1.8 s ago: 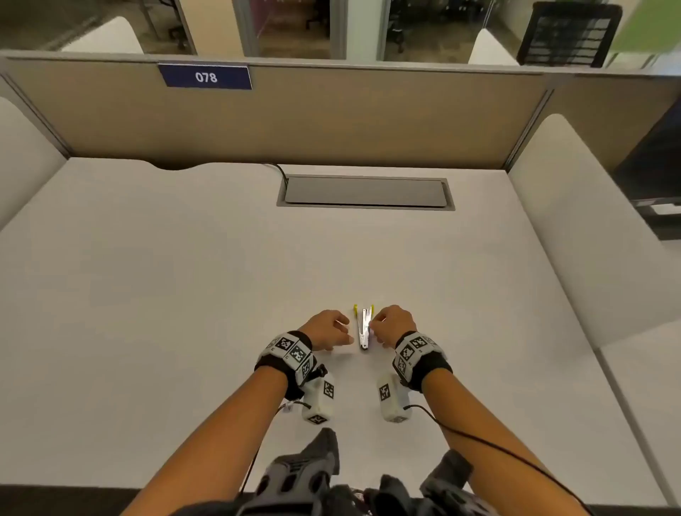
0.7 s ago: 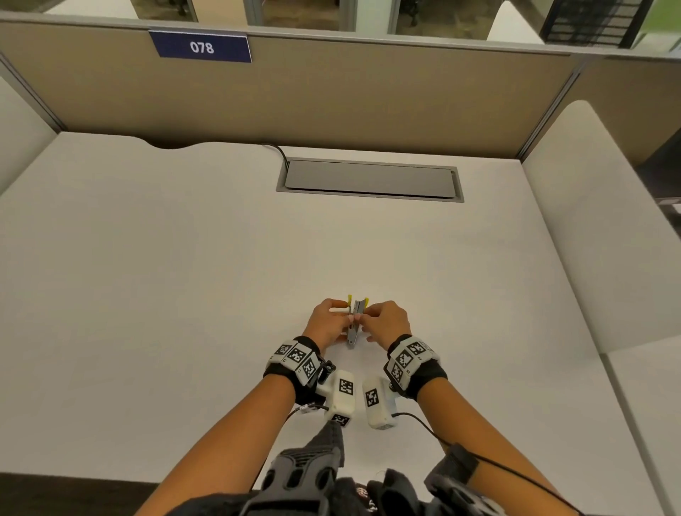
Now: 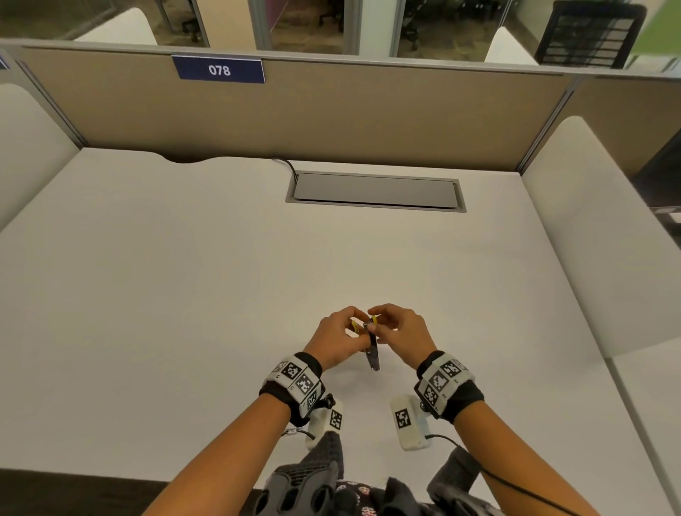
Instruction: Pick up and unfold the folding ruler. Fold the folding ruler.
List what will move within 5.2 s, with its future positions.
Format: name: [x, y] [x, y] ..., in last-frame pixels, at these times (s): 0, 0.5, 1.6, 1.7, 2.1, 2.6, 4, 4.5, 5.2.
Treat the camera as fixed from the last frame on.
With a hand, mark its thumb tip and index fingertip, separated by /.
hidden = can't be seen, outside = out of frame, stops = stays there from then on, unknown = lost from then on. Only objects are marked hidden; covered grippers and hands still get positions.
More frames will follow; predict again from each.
silver folding tool with yellow tips: [370, 340] [369, 339] [348, 318] [350, 324] [365, 353] [367, 361] [354, 348] [356, 345] [354, 339]
left hand: [372, 338]/[370, 324] [373, 340]/[369, 332] [321, 292]/[330, 283] [325, 294]/[334, 284] [354, 311]/[366, 309] [356, 321]/[367, 318] [342, 310]/[352, 305] [341, 310]/[351, 305] [333, 308]/[341, 303]
right hand: [372, 326]/[369, 315] [373, 332]/[373, 321] [391, 355]/[390, 351] [391, 348]/[389, 345] [368, 319]/[355, 304] [366, 340]/[358, 326] [432, 334]/[428, 328] [403, 330]/[401, 333] [390, 342]/[398, 346]

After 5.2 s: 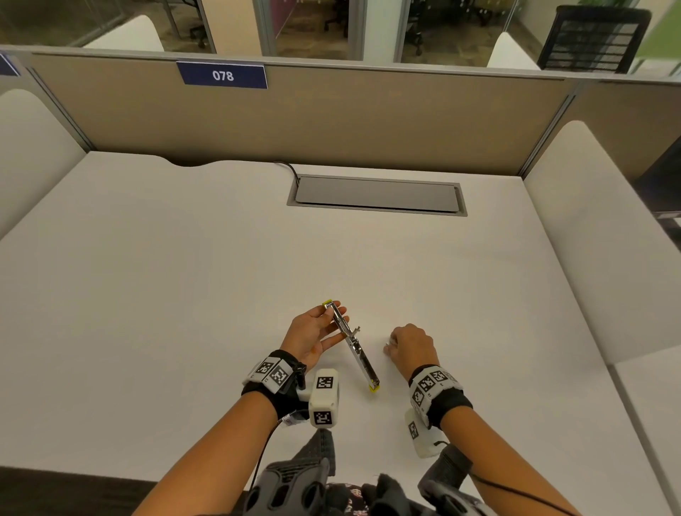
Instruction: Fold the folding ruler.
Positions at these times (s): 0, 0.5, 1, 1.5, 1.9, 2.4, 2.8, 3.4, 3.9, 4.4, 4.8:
silver folding tool with yellow tips: [352, 343] [348, 349] [359, 347] [366, 342] [369, 345] [370, 348] [371, 349] [369, 345] [358, 341] [358, 338] [364, 344]
left hand: [332, 311]/[340, 306] [327, 318]/[336, 312] [335, 320]/[343, 314] [346, 320]/[355, 312] [346, 322]/[356, 314] [345, 328]/[355, 320] [347, 329]/[356, 321] [346, 328]/[356, 320] [343, 328]/[351, 323] stops
right hand: [389, 346]/[397, 349] [391, 340]/[394, 342] [372, 327]/[374, 325] [365, 335]/[368, 333] [370, 339]/[371, 337] [369, 345]/[370, 342] [370, 344]/[370, 344] [369, 352]/[372, 352] [368, 361]/[365, 357] [362, 339]/[361, 334] [358, 345]/[356, 336]

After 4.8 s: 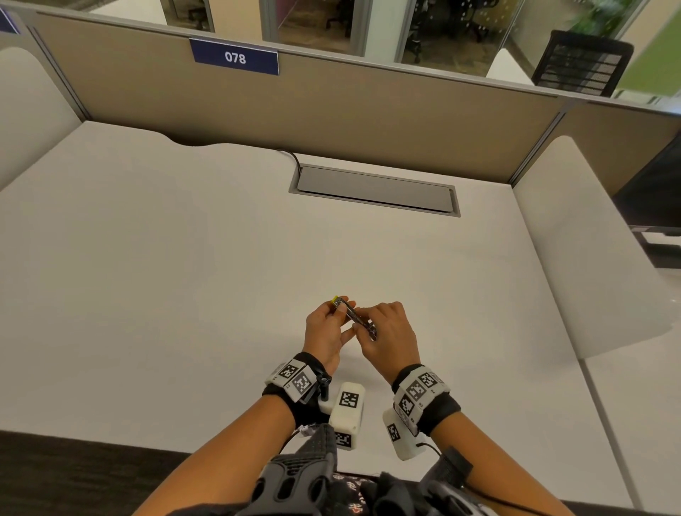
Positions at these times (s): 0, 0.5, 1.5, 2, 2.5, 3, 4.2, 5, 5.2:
silver folding tool with yellow tips: [364, 325] [364, 323] [373, 329] [372, 323] [376, 332] [374, 330] [375, 334] [378, 326] [377, 325]
left hand: [344, 308]/[351, 301] [344, 307]/[351, 300] [348, 306]/[357, 297] [353, 306]/[361, 297] [350, 306]/[360, 299] [358, 312]/[366, 304] stops
right hand: [359, 325]/[357, 316] [362, 325]/[360, 314] [382, 336]/[372, 327] [378, 325]/[375, 309] [384, 331]/[383, 328] [379, 341]/[374, 330] [380, 329]/[379, 325] [381, 329]/[384, 322] [384, 330]/[385, 327]

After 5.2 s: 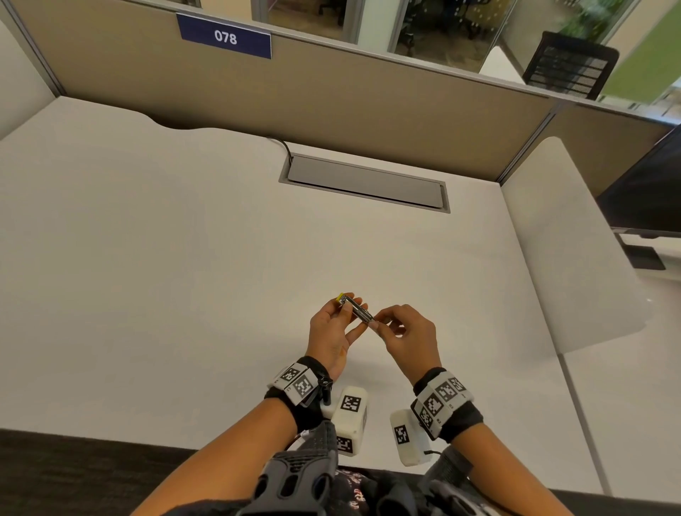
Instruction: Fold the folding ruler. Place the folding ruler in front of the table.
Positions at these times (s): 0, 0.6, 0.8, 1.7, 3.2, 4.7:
silver folding tool with yellow tips: [368, 319] [382, 341] [385, 348] [367, 358] [351, 315] [384, 296]
left hand: [349, 306]/[356, 296] [350, 322]/[360, 322] [353, 331]/[362, 330] [347, 320]/[360, 316] [335, 297]/[342, 291] [384, 311]/[385, 277]
right hand: [374, 324]/[376, 322] [379, 321]/[377, 325] [377, 323]/[377, 329] [362, 337]/[357, 329] [368, 313]/[367, 305] [383, 307]/[387, 286]

